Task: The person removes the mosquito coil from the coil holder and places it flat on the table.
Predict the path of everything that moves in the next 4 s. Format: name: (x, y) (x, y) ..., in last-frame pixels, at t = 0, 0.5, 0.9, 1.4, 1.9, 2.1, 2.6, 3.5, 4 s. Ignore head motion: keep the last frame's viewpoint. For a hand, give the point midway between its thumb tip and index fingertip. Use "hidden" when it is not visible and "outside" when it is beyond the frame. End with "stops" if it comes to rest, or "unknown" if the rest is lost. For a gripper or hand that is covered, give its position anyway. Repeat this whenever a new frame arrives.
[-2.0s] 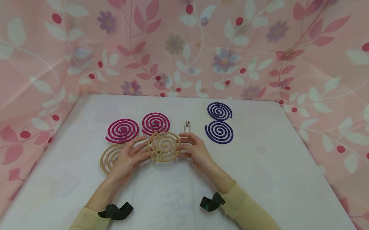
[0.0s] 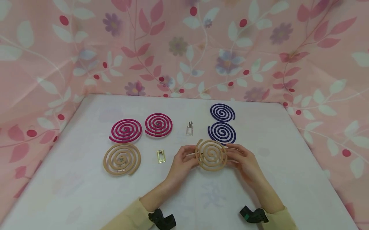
tan spiral mosquito coil: (212, 155) (220, 155) (226, 156) (229, 158) (229, 160) (228, 161) (227, 160) (225, 157) (225, 157)
left hand: (197, 154) (207, 157) (216, 158) (218, 163) stops
right hand: (226, 150) (235, 149) (240, 148) stops

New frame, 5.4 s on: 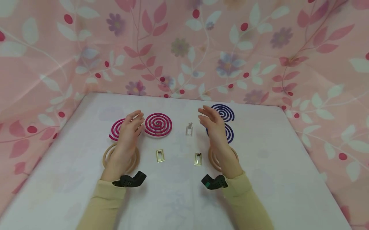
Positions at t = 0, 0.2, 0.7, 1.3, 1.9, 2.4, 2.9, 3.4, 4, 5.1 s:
pink spiral mosquito coil: (158, 125) (158, 125) (158, 125) (158, 125) (158, 125) (158, 125) (159, 124) (159, 123) (166, 122) (220, 113)
left hand: (139, 115) (136, 115) (133, 116) (139, 119) (140, 120) (141, 120) (139, 119) (140, 119) (147, 120) (204, 112)
right hand: (201, 111) (190, 108) (181, 115) (175, 122) (171, 124) (171, 125) (172, 123) (173, 123) (180, 121) (233, 115)

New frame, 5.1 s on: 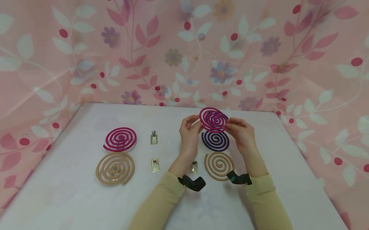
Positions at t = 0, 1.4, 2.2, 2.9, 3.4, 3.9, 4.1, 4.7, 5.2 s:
pink spiral mosquito coil: (214, 119) (239, 122) (241, 127) (242, 129) (243, 129) (242, 127) (241, 127) (241, 124) (239, 123)
left hand: (198, 118) (224, 121) (230, 126) (232, 129) stops
right hand: (227, 121) (254, 119) (256, 124) (259, 127) (258, 127) (257, 125) (257, 125) (254, 123) (253, 124)

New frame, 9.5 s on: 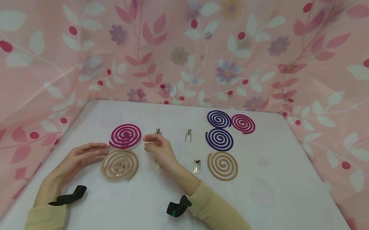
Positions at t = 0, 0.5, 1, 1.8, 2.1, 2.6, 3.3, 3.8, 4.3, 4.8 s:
tan spiral mosquito coil: (119, 165) (120, 164) (119, 165) (118, 166) (118, 165) (117, 165) (115, 166) (118, 161) (135, 150) (169, 149)
left hand: (97, 149) (99, 154) (102, 155) (103, 156) (103, 157) (102, 156) (101, 154) (100, 152) (116, 144) (149, 146)
right hand: (143, 142) (135, 154) (133, 159) (131, 161) (132, 162) (131, 161) (129, 162) (132, 157) (149, 149) (183, 149)

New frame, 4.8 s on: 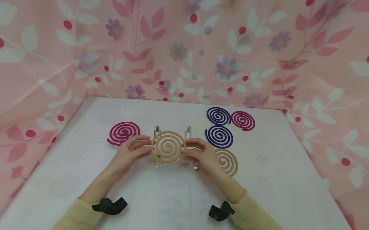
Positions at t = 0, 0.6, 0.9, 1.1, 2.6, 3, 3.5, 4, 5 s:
tan spiral mosquito coil: (168, 147) (190, 145) (195, 142) (199, 141) (225, 134) (232, 132) (241, 130) (244, 131) (247, 137)
left hand: (149, 144) (174, 145) (180, 142) (183, 140) (211, 133) (219, 133) (226, 131) (227, 133) (231, 138)
right hand: (183, 147) (205, 145) (211, 142) (214, 140) (241, 132) (248, 131) (258, 130) (262, 131) (264, 136)

